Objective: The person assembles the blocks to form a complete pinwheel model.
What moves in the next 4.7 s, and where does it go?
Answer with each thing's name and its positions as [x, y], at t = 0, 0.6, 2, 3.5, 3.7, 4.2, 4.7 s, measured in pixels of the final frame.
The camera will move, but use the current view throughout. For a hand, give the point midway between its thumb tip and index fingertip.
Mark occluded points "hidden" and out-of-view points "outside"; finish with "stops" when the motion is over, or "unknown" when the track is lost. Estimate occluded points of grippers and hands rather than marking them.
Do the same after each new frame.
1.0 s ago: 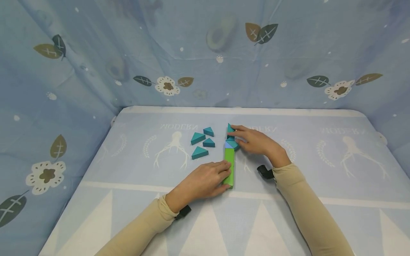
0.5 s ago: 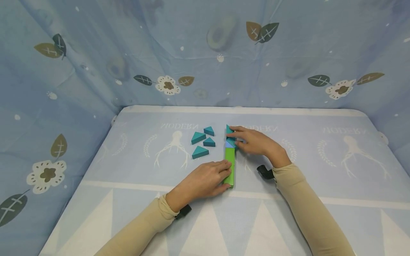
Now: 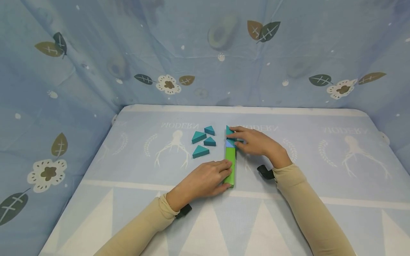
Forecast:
left hand: [230, 178] [230, 178] [229, 178] [210, 141] [209, 142] [209, 133] [212, 135]
right hand: [229, 140] [229, 141] [228, 141] [224, 167] [223, 170] [227, 160] [227, 162]

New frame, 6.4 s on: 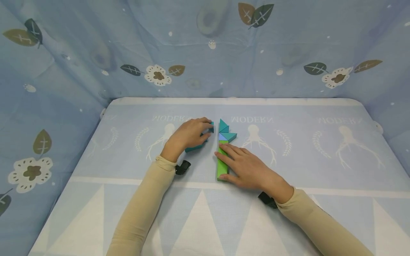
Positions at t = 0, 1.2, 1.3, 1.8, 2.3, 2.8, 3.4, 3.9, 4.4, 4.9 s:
left hand: [210, 131] [215, 134] [215, 135] [215, 135] [202, 127] [199, 137] [198, 142] [186, 130] [187, 132] [194, 130]

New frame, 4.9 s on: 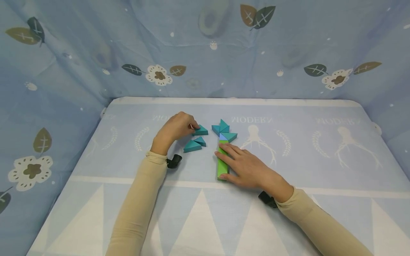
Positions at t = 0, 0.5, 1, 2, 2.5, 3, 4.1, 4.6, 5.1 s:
large teal triangle block: [201, 131] [202, 132] [205, 133] [210, 132] stops
left hand: [195, 130] [197, 131] [200, 131] [205, 131] [206, 132] [207, 131] [208, 131] [211, 130] [194, 132]

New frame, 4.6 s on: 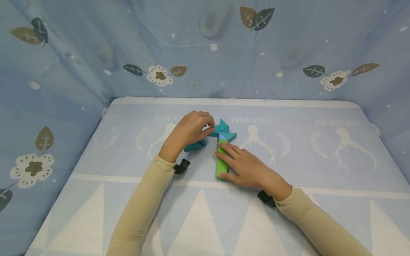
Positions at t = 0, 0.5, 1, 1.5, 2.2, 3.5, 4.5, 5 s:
small teal triangle block: [202, 143] [202, 143] [202, 143] [201, 140] [207, 140] [211, 138] stops
left hand: [211, 130] [194, 132] [193, 136] [197, 138] [203, 140] [206, 140] stops

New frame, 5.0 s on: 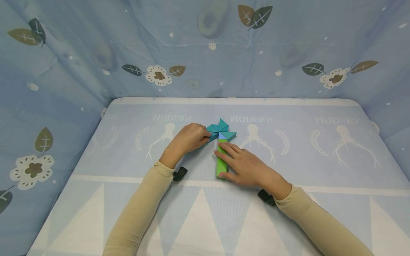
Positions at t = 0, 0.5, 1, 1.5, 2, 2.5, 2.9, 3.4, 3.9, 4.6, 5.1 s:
left hand: [208, 139] [209, 139] [209, 139] [209, 140] [209, 140] [209, 139] [209, 139] [201, 133] [188, 142] [190, 144] [196, 144]

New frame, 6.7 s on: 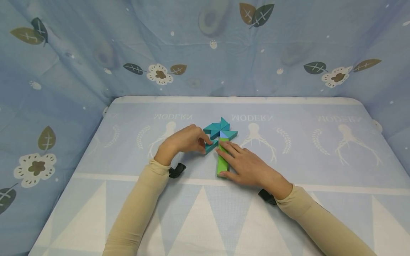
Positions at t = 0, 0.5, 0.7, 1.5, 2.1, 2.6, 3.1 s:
left hand: [207, 150] [211, 148] [212, 147] [215, 143] stops

